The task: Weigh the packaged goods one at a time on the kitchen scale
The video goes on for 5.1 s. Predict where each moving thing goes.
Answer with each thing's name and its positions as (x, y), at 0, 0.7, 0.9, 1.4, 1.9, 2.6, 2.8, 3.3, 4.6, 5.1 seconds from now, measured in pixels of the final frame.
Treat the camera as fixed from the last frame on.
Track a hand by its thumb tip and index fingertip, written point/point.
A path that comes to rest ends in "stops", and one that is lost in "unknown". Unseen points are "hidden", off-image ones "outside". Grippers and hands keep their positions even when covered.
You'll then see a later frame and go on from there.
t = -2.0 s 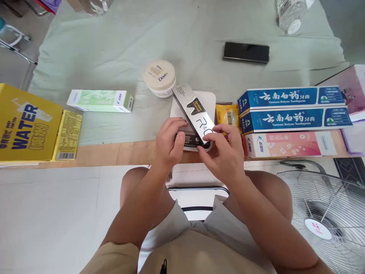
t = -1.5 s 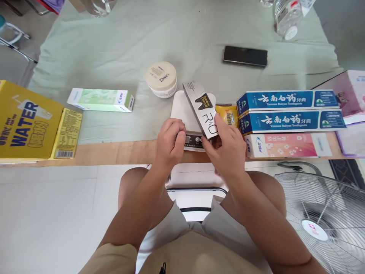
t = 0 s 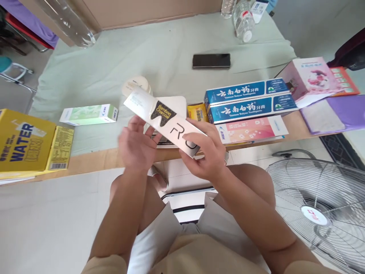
silver and black R&O toothpaste box: (164, 122) (213, 62) (220, 78) (228, 88) stops
light green toothpaste box: (89, 115) (89, 115) (89, 115) (89, 115) (89, 115) (89, 115) (89, 120) (94, 143) (166, 117) (163, 122)
left hand: (129, 127)/(147, 118) (208, 72)/(196, 61) (212, 83)/(209, 72) (213, 92)/(217, 89) (206, 67)/(207, 69) (73, 131)/(89, 124) (71, 133)/(87, 125) (40, 143)/(57, 140) (160, 137)/(153, 115) (158, 142)/(148, 125)
right hand: (182, 147)/(175, 138) (259, 94)/(263, 74) (247, 105)/(250, 89) (242, 110)/(244, 100) (244, 109)/(244, 97) (106, 129)/(98, 119) (106, 126)/(98, 114) (115, 159)/(98, 135) (170, 144)/(169, 128) (173, 146)/(170, 134)

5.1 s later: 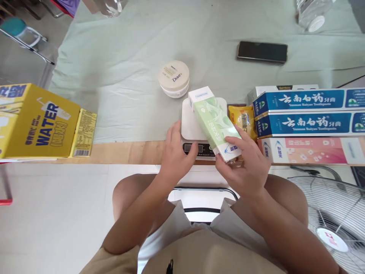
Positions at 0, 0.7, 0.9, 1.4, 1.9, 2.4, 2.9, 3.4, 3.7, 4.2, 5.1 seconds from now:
light green toothpaste box: (215, 124) (207, 112) (207, 112) (216, 93) (275, 74) (299, 73) (304, 78) (302, 78) (300, 83) stops
left hand: (194, 143)/(184, 121) (198, 134)/(198, 124) (203, 132)/(199, 122) (213, 134)/(209, 107) (247, 84)/(253, 77) (278, 61)/(284, 68) (293, 82)/(290, 84) (283, 80)/(286, 83) (284, 71)/(295, 63) (151, 90)/(155, 92) (146, 86)/(160, 75)
right hand: (219, 154)/(222, 140) (215, 147)/(217, 133) (218, 144)/(220, 125) (219, 144)/(223, 115) (314, 114)/(309, 94) (310, 110)/(300, 102) (306, 112)/(303, 101) (304, 113)/(303, 101) (303, 114)/(302, 102) (253, 143)/(252, 129) (186, 59)/(180, 66)

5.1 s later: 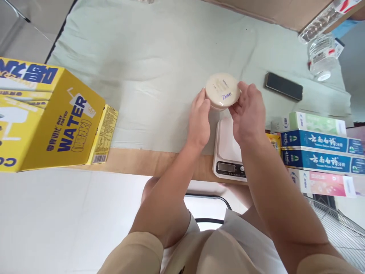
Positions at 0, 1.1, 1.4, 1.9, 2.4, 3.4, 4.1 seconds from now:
round cream Dove jar: (222, 91) (265, 142) (261, 140) (261, 140) (260, 132) (269, 107) (282, 112)
left hand: (203, 98)/(210, 87) (259, 158)/(246, 124) (260, 163)/(250, 118) (263, 162)/(257, 116) (264, 152)/(252, 110) (268, 122)/(264, 90) (156, 160)/(164, 166)

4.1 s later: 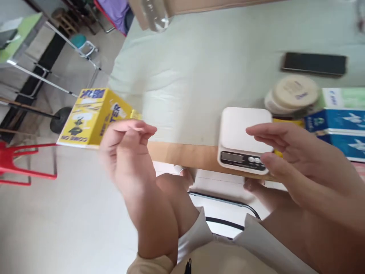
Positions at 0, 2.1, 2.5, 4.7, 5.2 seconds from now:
large yellow WATER carton: (100, 116) (244, 113) (235, 114) outside outside
left hand: (132, 124)/(140, 131) (229, 111)/(227, 102) (230, 114)/(224, 113) outside outside
right hand: (251, 151)/(245, 134) (272, 188)/(315, 155) (278, 189)/(320, 157) outside outside

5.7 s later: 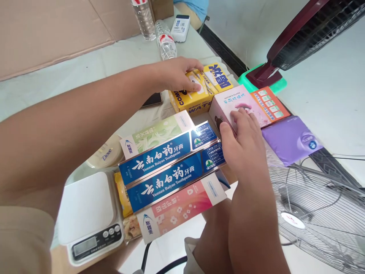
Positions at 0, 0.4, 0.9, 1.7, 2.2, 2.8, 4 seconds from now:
large yellow WATER carton: (201, 90) (201, 89) (201, 87) (190, 94) stops
small yellow cream puff box: outside outside outside outside outside outside (49, 252)
left hand: (202, 90)/(204, 70) (203, 89)/(204, 70) (202, 90)/(205, 70) (183, 54)/(174, 73) unknown
right hand: (222, 124)/(228, 113) (221, 127)/(223, 117) (232, 124)/(236, 109) (306, 107)/(284, 85) unknown

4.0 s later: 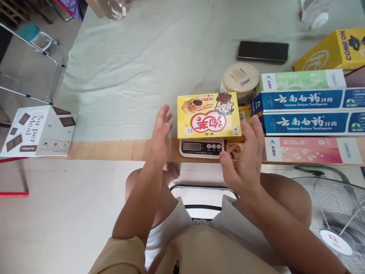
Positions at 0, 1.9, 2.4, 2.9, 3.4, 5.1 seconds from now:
small yellow cream puff box: (209, 116) outside outside hidden hidden hidden
white Super Meal box: (39, 131) (39, 131) (39, 131) (39, 131) (32, 139) (212, 113)
left hand: (169, 120)/(171, 106) outside outside (117, 137)/(100, 160) (31, 173)/(22, 169) (154, 128)/(164, 113)
right hand: (218, 153)/(238, 121) outside outside unknown

